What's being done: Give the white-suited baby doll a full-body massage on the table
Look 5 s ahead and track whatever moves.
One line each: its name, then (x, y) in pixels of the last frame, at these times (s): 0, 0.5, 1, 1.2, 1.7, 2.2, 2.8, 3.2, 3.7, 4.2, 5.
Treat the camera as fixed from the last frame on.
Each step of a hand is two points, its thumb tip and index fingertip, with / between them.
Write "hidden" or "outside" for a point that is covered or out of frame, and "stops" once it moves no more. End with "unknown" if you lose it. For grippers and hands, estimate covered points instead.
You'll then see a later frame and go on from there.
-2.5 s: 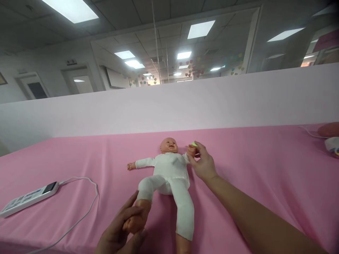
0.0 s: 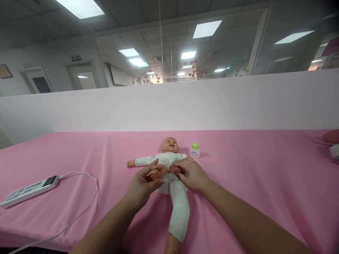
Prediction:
left hand: (164, 180)/(164, 167) (140, 246)/(145, 225) unknown
right hand: (178, 172)/(175, 170) (203, 154)/(207, 152) (190, 155)/(192, 147) (179, 169)/(174, 166) (183, 167)/(177, 163) (206, 158)/(211, 151) (187, 159)/(184, 151) (178, 173)/(170, 172) (197, 150)/(202, 141) (207, 156)/(214, 151) (180, 169)/(177, 166)

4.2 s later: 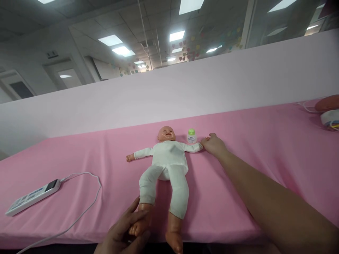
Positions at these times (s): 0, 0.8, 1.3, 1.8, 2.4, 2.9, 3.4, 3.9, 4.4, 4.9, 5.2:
right hand: (203, 140)/(210, 134) (177, 156)/(173, 154) (201, 142)/(206, 137) (192, 137)/(196, 128) (175, 156)/(170, 154) (203, 139)/(210, 132) (193, 137)/(197, 129) (174, 158)/(168, 158) (197, 137)/(200, 132) (201, 144)/(203, 141) (201, 143)/(203, 143)

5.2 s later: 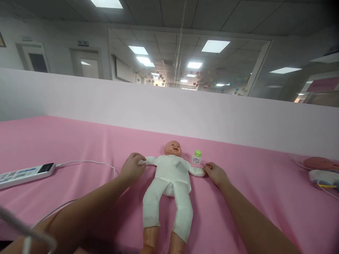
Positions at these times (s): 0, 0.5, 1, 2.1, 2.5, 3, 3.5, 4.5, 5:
left hand: (142, 165)/(145, 163) (138, 161)/(138, 155) (140, 162)/(134, 160) (158, 157)/(157, 153) (167, 167)/(167, 165) (152, 154)/(152, 153) (139, 152)/(141, 154) (159, 161)/(159, 157) (145, 152)/(145, 154)
right hand: (205, 167)/(206, 167) (206, 165)/(206, 167) (205, 177)/(207, 171) outside/(191, 234) (181, 184)/(184, 165) (179, 190)/(183, 173) outside/(181, 250) (176, 189)/(180, 176) unknown

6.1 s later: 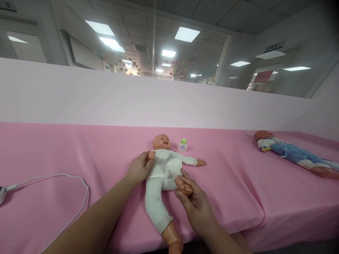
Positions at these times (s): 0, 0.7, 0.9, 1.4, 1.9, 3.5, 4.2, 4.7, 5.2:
left hand: (153, 158)/(154, 154) (136, 148)/(137, 151) (148, 153)/(148, 152) (157, 162)/(159, 154) (138, 149)/(138, 151) (136, 147)/(137, 150) (158, 163)/(159, 155) (151, 155)/(150, 153) (140, 150)/(140, 150)
right hand: (180, 191)/(180, 177) (190, 240)/(188, 218) (190, 218)/(188, 198) (171, 182)/(172, 169) (196, 238)/(193, 213) (193, 245)/(189, 221) (178, 189)/(178, 174) (187, 201)/(187, 184) (194, 239)/(190, 220)

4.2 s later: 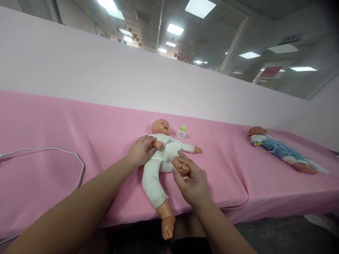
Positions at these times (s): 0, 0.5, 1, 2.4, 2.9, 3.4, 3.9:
left hand: (157, 146)/(158, 139) (151, 137)/(149, 135) (139, 132)/(138, 132) (135, 132)/(134, 136) (156, 146)/(158, 139) (149, 139)/(150, 136) unknown
right hand: (177, 171)/(178, 158) (184, 182)/(186, 167) (188, 213)/(185, 198) (187, 213)/(183, 195) (178, 177)/(178, 163) (174, 170)/(174, 158) (189, 213)/(186, 193)

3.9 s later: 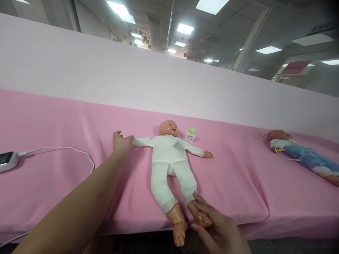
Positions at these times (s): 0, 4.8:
right hand: (197, 224)/(194, 202) (180, 141)/(179, 144)

